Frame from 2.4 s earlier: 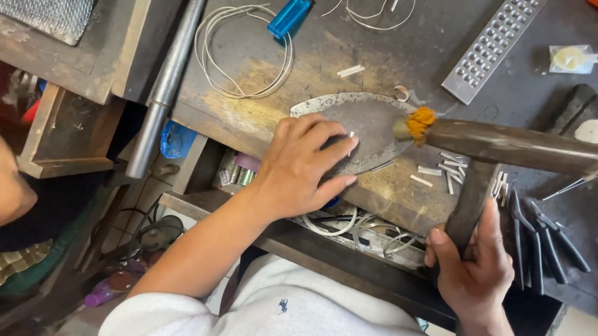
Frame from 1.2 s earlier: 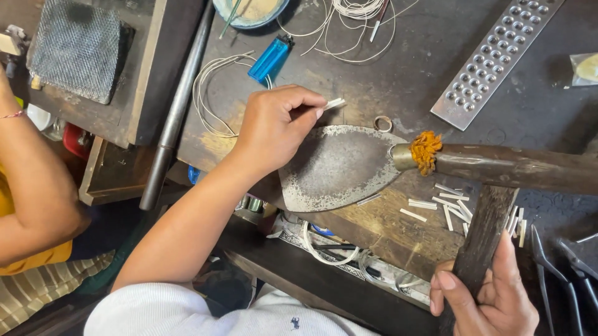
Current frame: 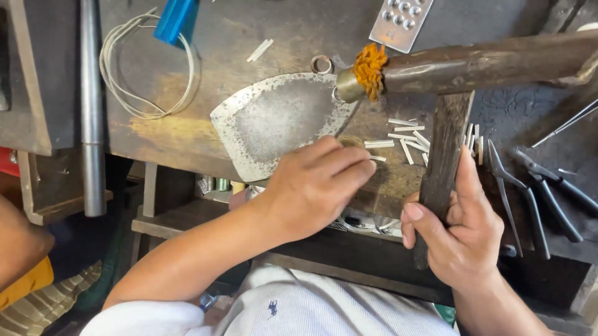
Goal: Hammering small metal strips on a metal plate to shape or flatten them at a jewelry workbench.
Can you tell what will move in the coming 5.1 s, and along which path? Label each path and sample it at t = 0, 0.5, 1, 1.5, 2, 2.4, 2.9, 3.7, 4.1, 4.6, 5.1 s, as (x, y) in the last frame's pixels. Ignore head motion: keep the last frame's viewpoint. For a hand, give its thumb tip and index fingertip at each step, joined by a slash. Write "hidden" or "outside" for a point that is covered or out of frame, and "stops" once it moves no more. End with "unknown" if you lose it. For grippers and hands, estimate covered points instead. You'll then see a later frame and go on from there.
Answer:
wooden hammer with orange cloth band: (454, 107) (459, 100) (442, 104) (346, 152) (333, 170) (315, 154) (312, 164) (409, 142) (393, 146) (383, 150) (334, 150)
small silver metal strip: (376, 158) (311, 152) (243, 146) (243, 150) (229, 163) (229, 163) (229, 163) (239, 151) (240, 172) (230, 157) (213, 158)
left hand: (360, 170)/(367, 169) (316, 150)/(340, 147) (227, 159)/(223, 149) (252, 185)/(246, 164) (217, 170)/(215, 165) (192, 166)/(201, 169) (185, 167)/(197, 169) (257, 184)/(242, 163) (250, 181)/(244, 183) (248, 169)/(243, 168) (198, 155)/(200, 152)
right hand: (413, 207)/(465, 150) (410, 208)/(468, 145) (395, 207)/(443, 154) (364, 233)/(375, 204) (353, 239)/(364, 214) (342, 229)/(342, 197) (341, 238)/(343, 205) (389, 229)/(416, 204) (380, 230)/(405, 200) (375, 233)/(395, 206) (352, 227)/(367, 197)

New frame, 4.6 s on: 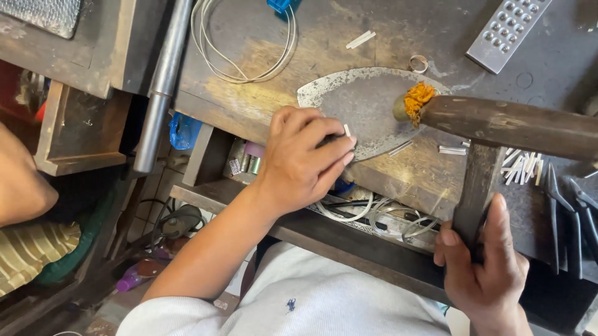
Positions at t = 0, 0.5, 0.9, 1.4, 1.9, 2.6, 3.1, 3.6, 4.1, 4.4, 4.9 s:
wooden hammer with orange cloth band: (486, 154) (421, 148) (397, 151) (391, 167) (445, 154) (391, 162) (421, 165) (435, 154) (437, 157) (432, 157) (436, 130)
small silver metal strip: (348, 133) (342, 129) (342, 129) (342, 129) (342, 129) (342, 129) (342, 129) (347, 133) (363, 170) (374, 193) (391, 231)
left hand: (354, 149)/(350, 146) (314, 125)/(314, 123) (309, 125)/(309, 125) (312, 126)/(315, 127) (343, 152)/(337, 140) (319, 133)/(319, 131) (334, 148)/(328, 138) (356, 166)/(345, 135) (361, 178)/(352, 175) (350, 172)/(346, 167) (379, 229)/(391, 227)
right hand: (451, 233)/(502, 205) (421, 225)/(456, 197) (409, 226)/(433, 194) (404, 236)/(423, 203) (435, 232)/(474, 203) (406, 231)/(425, 198) (420, 234)/(449, 206) (425, 230)/(460, 193) (427, 231)/(461, 192) (423, 231)/(456, 192) (403, 238)/(457, 174)

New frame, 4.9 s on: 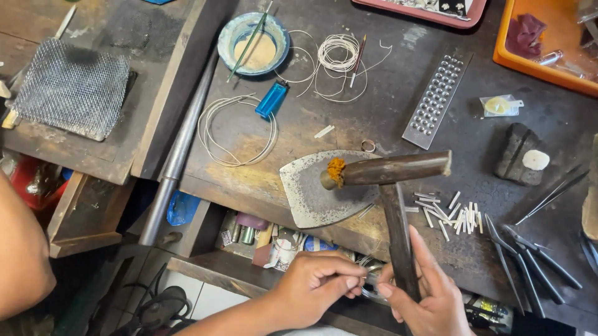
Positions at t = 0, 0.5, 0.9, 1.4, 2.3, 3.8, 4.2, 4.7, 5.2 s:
wooden hammer with orange cloth band: (392, 193) (357, 193) (355, 199) (407, 182) (383, 211) (337, 168) (372, 158) (403, 131) (387, 153)
small silver metal strip: (365, 277) (346, 278) (354, 282) (344, 248) (329, 192) (344, 222) (355, 225) (360, 223) (324, 190)
left hand: (356, 277)/(366, 275) (347, 286)/(352, 278) (343, 281)/(341, 286) (316, 196)/(318, 200) (317, 194)/(310, 204) (341, 225)/(332, 230) (344, 224)/(341, 231) (349, 228)/(348, 232) (313, 195)/(313, 197)
right hand: (381, 288)/(414, 227) (363, 281)/(381, 224) (371, 284)/(382, 228) (414, 265)/(441, 227) (403, 273)/(415, 245) (350, 233)/(374, 207) (365, 223)/(399, 200) (368, 222)/(412, 169) (393, 237)/(420, 196)

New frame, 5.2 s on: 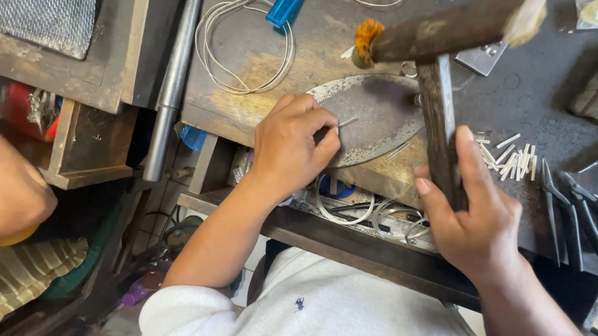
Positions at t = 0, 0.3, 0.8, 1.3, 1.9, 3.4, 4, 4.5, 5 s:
wooden hammer with orange cloth band: (434, 75) (404, 139) (398, 142) (439, 134) (425, 158) (393, 175) (404, 154) (485, 135) (436, 154)
small silver metal strip: (347, 122) (342, 124) (340, 123) (349, 129) (343, 128) (343, 128) (343, 128) (366, 157) (352, 126)
left hand: (332, 129)/(331, 131) (332, 128)/(322, 135) (328, 126)/(322, 134) (330, 134)/(327, 141) (310, 110)/(317, 106) (299, 102)/(304, 98) (323, 121)/(322, 122) (357, 153)/(348, 164) (340, 128)/(340, 127)
right hand: (425, 181)/(470, 133) (424, 216)/(439, 182) (420, 213)/(434, 182) (436, 214)/(471, 184) (424, 221)/(457, 199) (406, 224)/(425, 202) (411, 216)/(433, 191) (452, 216)/(502, 188) (431, 224)/(465, 199)

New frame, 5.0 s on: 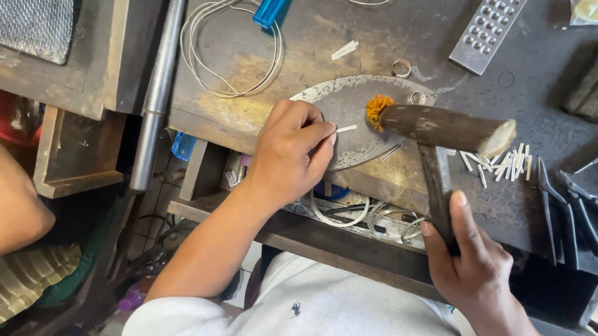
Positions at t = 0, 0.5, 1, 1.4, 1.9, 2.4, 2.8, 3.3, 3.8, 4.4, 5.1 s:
wooden hammer with orange cloth band: (433, 154) (394, 153) (389, 167) (379, 164) (400, 153) (449, 72) (424, 49) (411, 60) (395, 148) (394, 153) (398, 154)
small silver metal strip: (346, 129) (334, 133) (335, 133) (336, 133) (338, 133) (358, 146) (367, 184) (350, 157) (334, 132) stops
left hand: (333, 132)/(333, 130) (307, 114)/(312, 110) (298, 111)/(305, 105) (298, 110)/(305, 106) (331, 134)/(327, 125) (346, 148)/(337, 161) (355, 188)/(353, 185) (327, 143)/(327, 151) (324, 132)/(316, 141) (322, 130)/(312, 143) (325, 130)/(317, 141)
right hand: (429, 226)/(463, 200) (409, 224)/(425, 192) (405, 225)/(421, 200) (399, 227)/(412, 198) (414, 222)/(432, 192) (410, 193)/(471, 129) (386, 184)/(442, 103) (400, 175)/(443, 119) (411, 223)/(431, 194) stops

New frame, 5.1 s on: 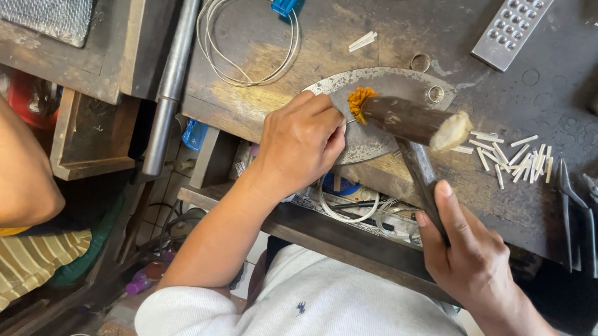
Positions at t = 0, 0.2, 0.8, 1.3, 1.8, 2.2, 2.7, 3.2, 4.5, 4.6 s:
wooden hammer with orange cloth band: (413, 149) (406, 146) (461, 94) (448, 94) (357, 120) (344, 126) (363, 93) (397, 50) (422, 32) (419, 34)
small silver metal strip: (351, 121) (350, 122) (359, 131) (367, 140) hidden hidden hidden (380, 173) (373, 167) (374, 162)
left hand: (340, 121)/(331, 132) (339, 122)/(328, 132) (343, 137)/(340, 143) (351, 146)/(349, 153) (360, 160)/(357, 160) (361, 164)/(361, 165) (369, 155)/(369, 159) (361, 170)/(358, 175) (358, 170)/(353, 174) (355, 167)/(352, 172)
right hand: (424, 218)/(447, 191) (422, 216)/(442, 188) (436, 201)/(486, 156) (411, 201)/(479, 160) (369, 174)/(396, 149) (378, 171)/(386, 152) (384, 165)/(406, 131) (381, 181)/(427, 104) (390, 173)/(443, 95) (395, 166)/(445, 97)

